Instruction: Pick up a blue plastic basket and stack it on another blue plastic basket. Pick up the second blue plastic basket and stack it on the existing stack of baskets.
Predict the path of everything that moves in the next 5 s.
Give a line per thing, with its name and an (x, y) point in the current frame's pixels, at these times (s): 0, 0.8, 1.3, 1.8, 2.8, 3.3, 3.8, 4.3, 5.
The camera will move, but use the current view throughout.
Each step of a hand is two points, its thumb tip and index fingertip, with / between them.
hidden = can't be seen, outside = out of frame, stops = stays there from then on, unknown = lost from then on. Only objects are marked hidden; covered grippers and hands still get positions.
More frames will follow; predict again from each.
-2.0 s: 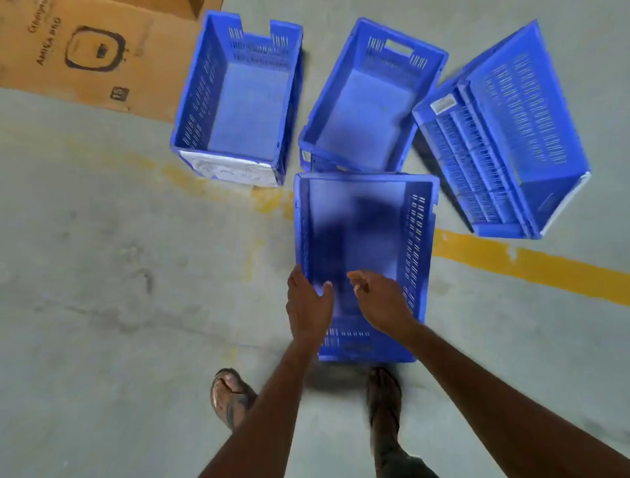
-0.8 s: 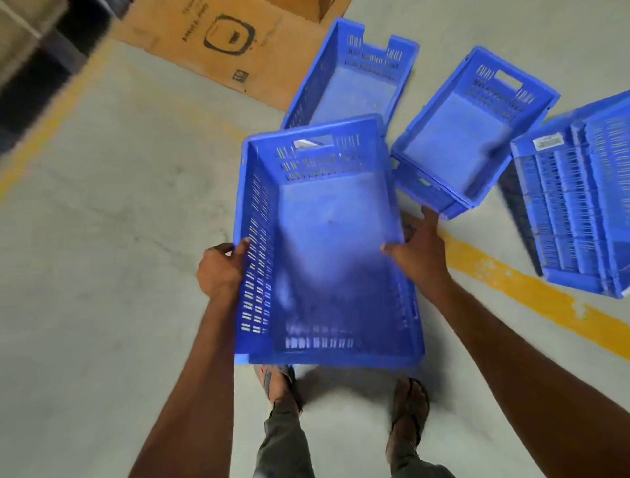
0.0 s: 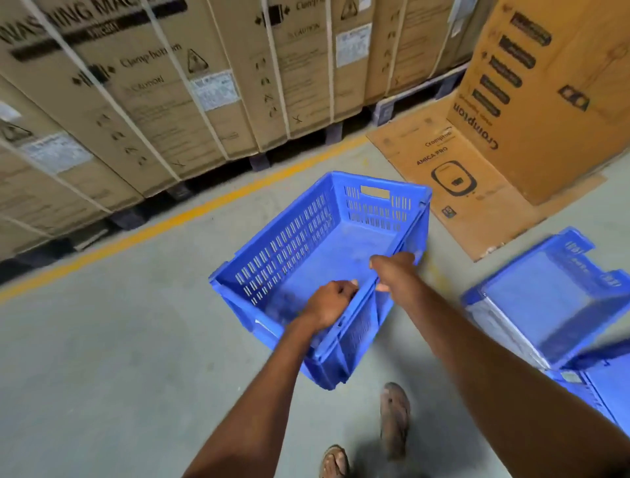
blue plastic basket with solid bottom: (325, 271) (296, 214) (283, 198) (282, 192) (280, 188) (271, 198) stops
left hand: (357, 284)/(351, 302) (267, 229)/(266, 221) (265, 228)/(264, 224) (271, 222)/(265, 217) (280, 218)/(275, 210) (290, 213)/(285, 207) (398, 238)/(398, 235) (598, 382)/(597, 379) (599, 348)/(598, 345)
right hand: (370, 264)/(385, 261) (311, 209)/(312, 199) (302, 212)/(304, 206) (299, 208)/(302, 203) (301, 208)/(300, 199) (322, 210)/(317, 200) (426, 256)/(420, 249) outside outside

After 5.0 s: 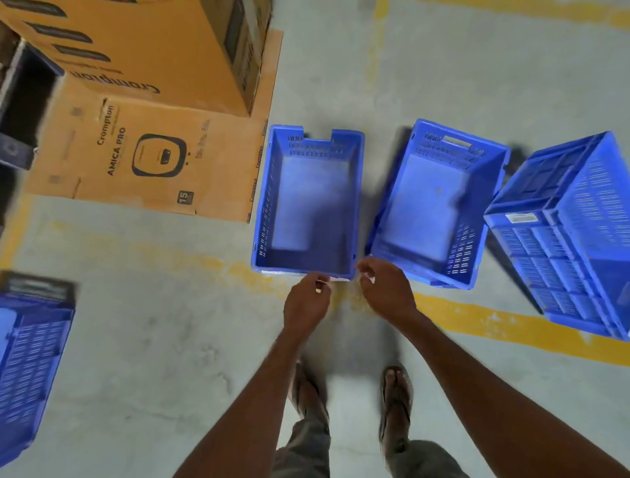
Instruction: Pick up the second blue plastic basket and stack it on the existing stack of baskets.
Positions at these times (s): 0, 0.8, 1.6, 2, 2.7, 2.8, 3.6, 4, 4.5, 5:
blue plastic basket with broken handle: (309, 202) (302, 200) (258, 272) (185, 347) outside outside outside outside outside outside
left hand: (329, 285)/(329, 279) (315, 262)/(310, 268) (177, 327)/(156, 317) outside outside outside outside outside outside outside
right hand: (365, 276)/(357, 269) (331, 278)/(323, 271) (218, 320)/(209, 292) (98, 384)/(89, 344) outside outside outside outside outside outside

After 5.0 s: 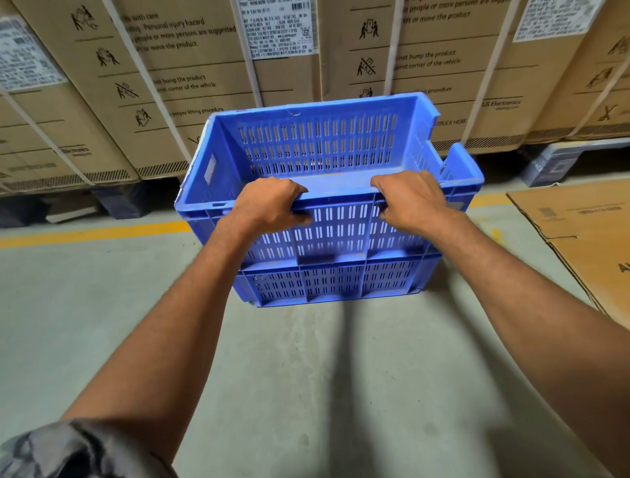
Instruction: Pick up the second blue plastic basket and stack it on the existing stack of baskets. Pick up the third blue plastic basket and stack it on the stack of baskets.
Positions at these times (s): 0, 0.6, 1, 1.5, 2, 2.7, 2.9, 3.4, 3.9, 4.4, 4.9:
blue plastic basket with broken handle: (330, 182) (322, 192) (306, 200) stops
left hand: (312, 219)/(296, 206) (309, 220)/(299, 202) (359, 156)/(352, 121) unknown
right hand: (389, 208)/(385, 199) (390, 212)/(381, 194) (510, 159)/(504, 107) unknown

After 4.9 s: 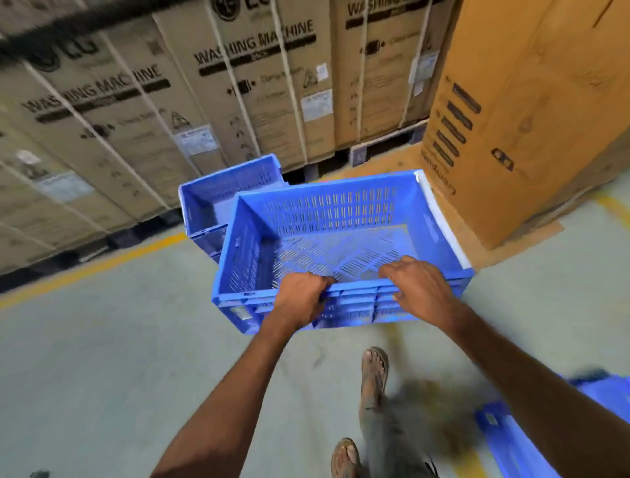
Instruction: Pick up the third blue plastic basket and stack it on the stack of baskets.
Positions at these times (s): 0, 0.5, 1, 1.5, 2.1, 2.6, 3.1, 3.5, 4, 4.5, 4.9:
blue plastic basket with lattice bottom: (340, 251) (261, 188) (219, 159) (225, 172) (229, 176) (227, 175) (227, 170) (225, 171) (225, 170) (225, 181) (223, 172)
left hand: (319, 299)/(319, 287) (248, 217)/(239, 214) (205, 179)/(201, 174) (208, 191)/(206, 187) (213, 200)/(210, 200) (219, 193)/(215, 193) (174, 191)/(161, 179) (168, 201)/(158, 194) (187, 182)/(176, 176) (267, 177)/(263, 180) (267, 172)/(266, 178)
right hand: (397, 292)/(386, 279) (310, 193)/(305, 188) (259, 167)/(253, 161) (260, 177)/(253, 175) (268, 183)/(263, 185) (254, 190)/(253, 184) (208, 190)/(209, 190) (205, 193)/(215, 197) (220, 185)/(225, 188) (281, 163)/(272, 161) (280, 165)/(267, 162)

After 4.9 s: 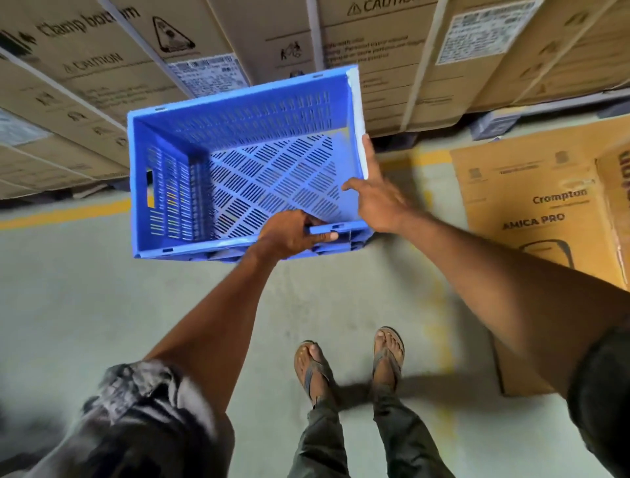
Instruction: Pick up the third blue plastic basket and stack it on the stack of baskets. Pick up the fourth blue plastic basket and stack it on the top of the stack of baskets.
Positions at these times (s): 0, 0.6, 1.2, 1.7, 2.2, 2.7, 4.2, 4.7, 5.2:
blue plastic basket with lattice bottom: (254, 172) (251, 171) (259, 175) (271, 181) (260, 169) (255, 175) (269, 249) stops
left hand: (337, 231)/(331, 227) (328, 227)/(321, 227) (244, 207)/(229, 186) (162, 182)/(135, 145) (159, 203)/(128, 173) (168, 234)/(173, 216) outside outside outside
right hand: (365, 202)/(341, 188) (362, 199)/(351, 192) (300, 202)/(303, 172) (223, 132)/(213, 85) (199, 201)/(203, 168) (193, 252)/(220, 242) outside outside outside

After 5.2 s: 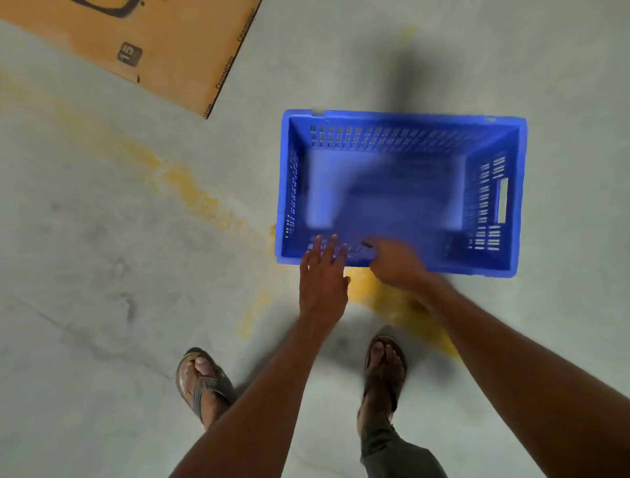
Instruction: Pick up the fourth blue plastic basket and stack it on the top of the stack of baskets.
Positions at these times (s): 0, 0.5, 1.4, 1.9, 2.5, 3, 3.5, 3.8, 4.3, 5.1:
blue plastic basket with solid bottom: (399, 192) (353, 192) hidden hidden hidden hidden hidden hidden hidden hidden
left hand: (348, 278)/(341, 242) (328, 237)/(319, 231) unknown
right hand: (371, 260)/(360, 244) (398, 265)/(398, 251) unknown

